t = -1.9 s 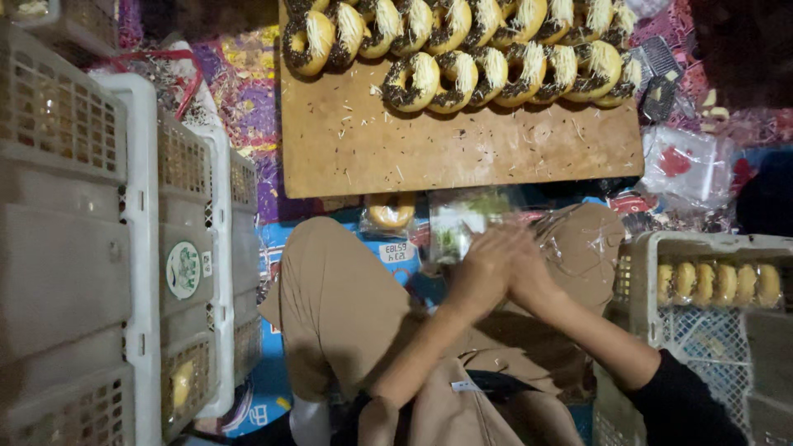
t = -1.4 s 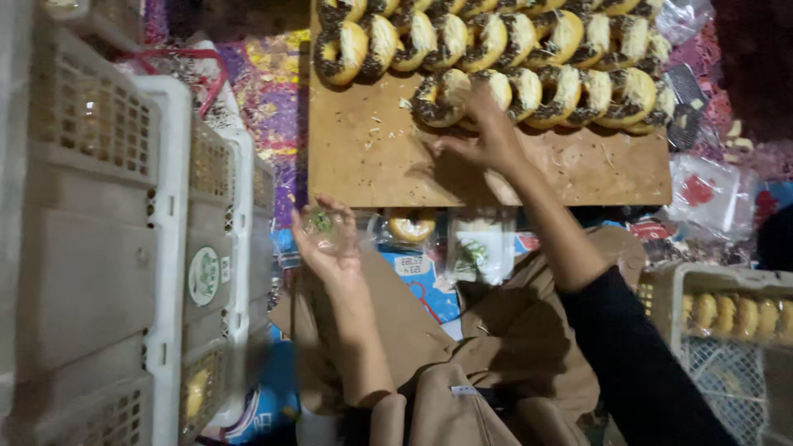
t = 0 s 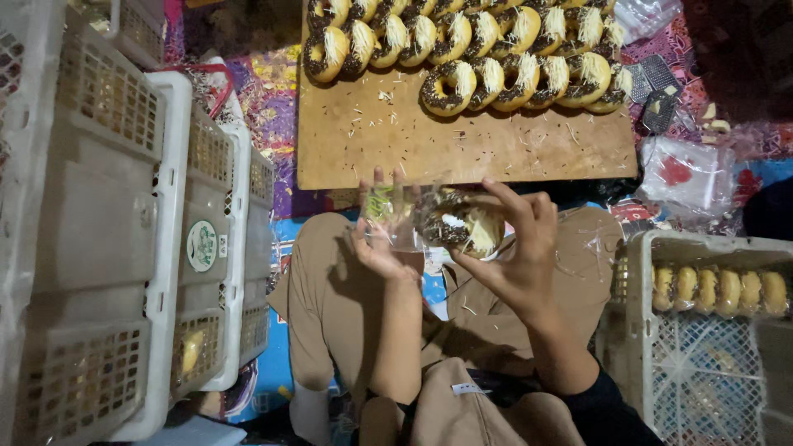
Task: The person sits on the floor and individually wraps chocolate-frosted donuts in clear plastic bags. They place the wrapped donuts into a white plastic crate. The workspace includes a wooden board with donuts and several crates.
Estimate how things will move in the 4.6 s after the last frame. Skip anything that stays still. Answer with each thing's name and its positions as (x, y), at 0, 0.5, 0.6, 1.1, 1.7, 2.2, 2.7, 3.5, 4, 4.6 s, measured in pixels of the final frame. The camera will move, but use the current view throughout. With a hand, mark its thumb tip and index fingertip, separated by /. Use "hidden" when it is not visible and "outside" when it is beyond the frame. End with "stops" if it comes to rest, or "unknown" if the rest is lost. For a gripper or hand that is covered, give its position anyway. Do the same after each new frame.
chocolate and cheese donut: (460, 224) (464, 209) (461, 212) (421, 231) (452, 253) (487, 223) (363, 251) (352, 270) (376, 223) hidden
stack of wrapped donuts: hidden hidden hidden hidden hidden hidden hidden hidden (383, 223) (514, 319)
clear plastic bag with green logo: (396, 213) (392, 211) (393, 213) (409, 223) (449, 252) (486, 227) (368, 248) (352, 272) (376, 223) hidden
left hand: (358, 220)/(359, 179) (357, 223)/(362, 179) (357, 224)/(363, 180) (388, 227)/(370, 176) (417, 249)/(394, 219) (477, 280)/(481, 266) (341, 270)/(334, 269) (342, 279)/(336, 291) (375, 204)/(362, 200) (511, 361)/(526, 330)
right hand: (456, 250)/(491, 183) (458, 233)/(507, 170) (455, 239)/(500, 173) (433, 264)/(468, 188) (463, 267)/(459, 228) (512, 268)/(494, 250) (517, 241)/(510, 214) (383, 281)/(397, 259) (383, 215)/(402, 227) (504, 371)/(550, 290)

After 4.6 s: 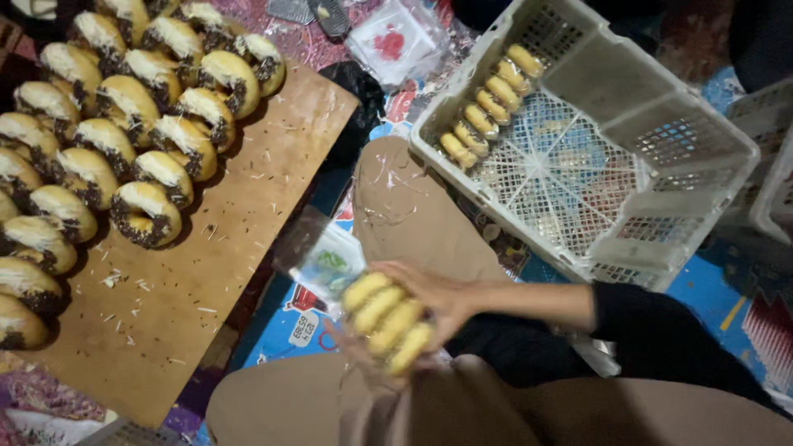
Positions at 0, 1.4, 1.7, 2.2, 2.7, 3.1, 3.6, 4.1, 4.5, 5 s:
stack of wrapped donuts: (387, 322) (445, 287) (433, 296) (506, 160) (509, 164) (525, 151) (514, 176) stops
clear plastic bag with green logo: (327, 261) (322, 257) (379, 266) (392, 247) (377, 277) (379, 271) (403, 295) (396, 319) (382, 320) (369, 309)
left hand: (427, 334)/(413, 298) (343, 286)/(336, 280) (393, 291)/(415, 272) (355, 258)/(362, 247) (338, 285)/(345, 271) (339, 278)/(345, 258) (338, 316)/(348, 293) (344, 328)/(357, 312) (332, 351)/(334, 337) (342, 330)/(357, 317)
right hand: (427, 355)/(383, 271) (463, 317)/(452, 256) (453, 335)/(435, 272) (494, 193)/(512, 149) (505, 194)/(503, 154) (501, 172)/(498, 146) (357, 295)/(323, 236) (384, 333)/(356, 340) (392, 322)/(369, 310) (375, 362)/(349, 342)

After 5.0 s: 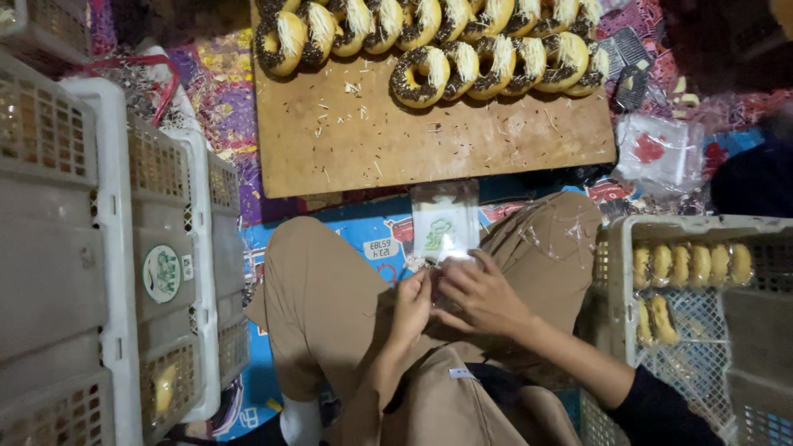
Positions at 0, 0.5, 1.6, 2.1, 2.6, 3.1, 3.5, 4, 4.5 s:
chocolate and cheese donut: (420, 77) (420, 77) (407, 78) (402, 215) (373, 188) (452, 324) (470, 230) (439, 244) (426, 247)
clear plastic bag with green logo: (449, 279) (460, 230) (291, 186) (380, 209) (369, 192) (451, 318) (470, 240) (440, 250) (429, 251)
left hand: (429, 269)/(444, 274) (495, 286)/(505, 262) (262, 185)/(281, 164) (338, 205)/(350, 174) (379, 208)/(402, 175) (444, 269)/(440, 253) (450, 263)/(450, 252) (431, 283)/(434, 265) (419, 288)/(412, 286)
right hand: (441, 312)/(443, 281) (454, 261)/(440, 229) (412, 105)/(411, 31) (401, 240)/(433, 174) (421, 233)/(439, 179) (473, 284)/(443, 235) (493, 250)/(498, 224) (446, 291)/(442, 282) (443, 303)/(434, 293)

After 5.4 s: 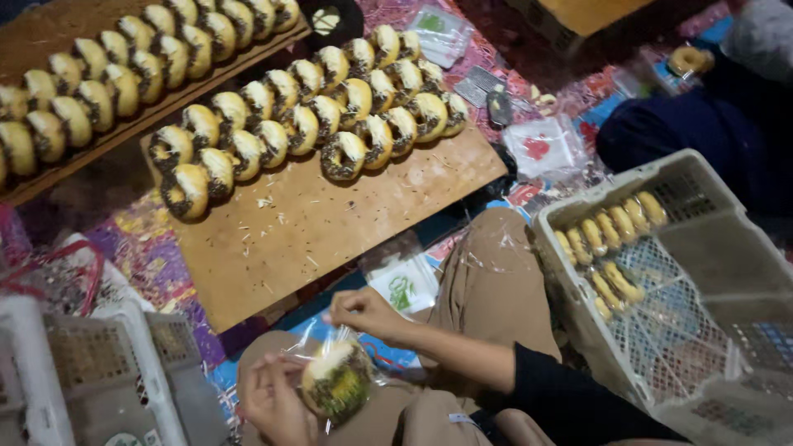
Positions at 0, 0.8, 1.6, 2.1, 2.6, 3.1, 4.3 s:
chocolate and cheese donut: (335, 378) (334, 292) (326, 301) stops
chocolate and cheese donut: (343, 156) (343, 156) (343, 156) (343, 156) (337, 154) (336, 254) (426, 351)
clear plastic bag with green logo: (335, 373) (334, 292) (326, 301) stops
clear plastic bag with green logo: (401, 282) (390, 284) (387, 286) (373, 213) (224, 263) (259, 267) (418, 362)
left hand: (275, 362)/(278, 361) (325, 293)/(313, 300) (404, 281)/(402, 267) (418, 256)/(406, 227) (211, 272)/(226, 263) (242, 279)/(250, 247) (397, 317)/(386, 312)
right hand: (323, 320)/(344, 328) (394, 275)/(397, 267) (424, 291)/(411, 277) (401, 233)/(381, 208) (353, 174)/(336, 119) (350, 281)/(343, 234) (416, 300)/(404, 286)

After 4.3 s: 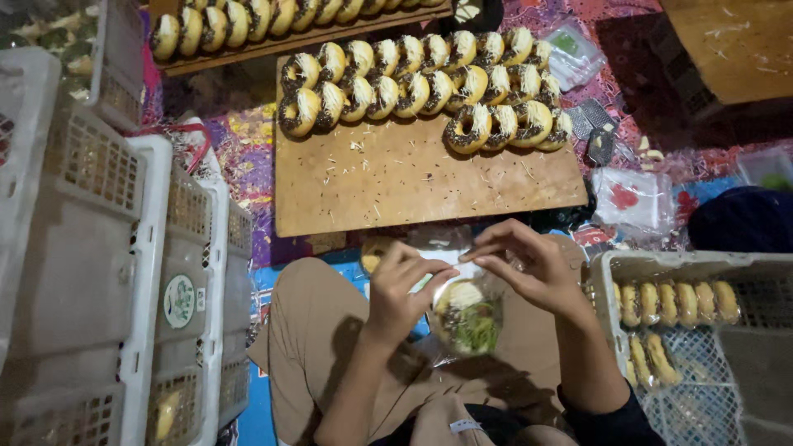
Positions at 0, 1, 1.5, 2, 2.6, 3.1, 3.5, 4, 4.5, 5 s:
chocolate and cheese donut: (463, 315) (342, 280) (363, 277) (385, 249) stops
chocolate and cheese donut: (467, 128) (467, 128) (467, 128) (467, 128) (467, 128) (468, 126) (416, 226) (396, 234) (456, 330) (424, 287)
clear plastic bag with green logo: (465, 310) (342, 280) (363, 280) (385, 252) stops
clear plastic bag with green logo: (441, 245) (441, 245) (441, 245) (438, 271) (473, 212) (343, 207) (362, 216) (394, 238) (457, 323) (427, 290)
left hand: (450, 275)/(442, 266) (306, 277)/(304, 274) (337, 295)/(337, 306) (399, 256)/(390, 246) (447, 232)/(430, 192) (310, 208)/(339, 197) (332, 219)/(352, 193) (398, 243)/(412, 207) (445, 288)/(433, 287) (429, 317)/(425, 311)
right hand: (477, 263)/(472, 247) (370, 270)/(370, 270) (426, 276)/(421, 282) (438, 267)/(435, 263) (468, 244)/(462, 219) (468, 152)/(485, 102) (416, 246)/(429, 210) (436, 266)/(432, 233) (476, 283)/(465, 251) (443, 318)/(444, 300)

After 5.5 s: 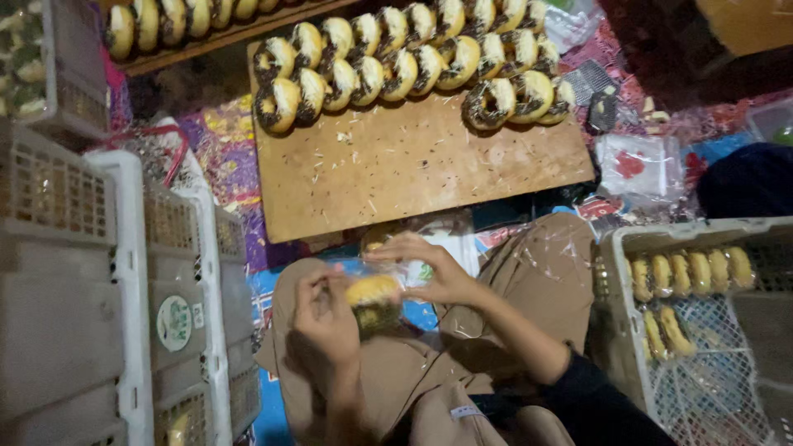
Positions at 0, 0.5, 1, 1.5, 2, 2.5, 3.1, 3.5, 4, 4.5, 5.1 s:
chocolate and cheese donut: (373, 301) (328, 318) (377, 245) stops
chocolate and cheese donut: (488, 103) (488, 103) (488, 103) (488, 103) (488, 103) (483, 97) (399, 245) (391, 255) (426, 334) (391, 311) (396, 319)
clear plastic bag with green logo: (373, 299) (328, 320) (377, 247) stops
clear plastic bag with green logo: (446, 248) (446, 248) (424, 260) (477, 229) (507, 169) (353, 198) (377, 240) (382, 270) (410, 366) (371, 349) (367, 348)
left hand: (333, 283)/(330, 281) (305, 327)/(303, 337) (366, 250)/(345, 242) (497, 271)/(501, 243) (440, 230)/(430, 193) (304, 221)/(328, 210) (357, 252)/(371, 213) (399, 260)/(411, 235) (411, 315)/(402, 313) (401, 343)/(398, 329) (388, 357)/(388, 344)
right hand: (401, 305)/(386, 267) (405, 299)/(411, 313) (439, 249)/(441, 250) (491, 279)/(484, 259) (452, 222)/(457, 201) (487, 125)/(489, 57) (398, 278)/(421, 202) (426, 276)/(434, 229) (436, 307)/(413, 277) (412, 345)/(408, 339) (412, 361)/(398, 351)

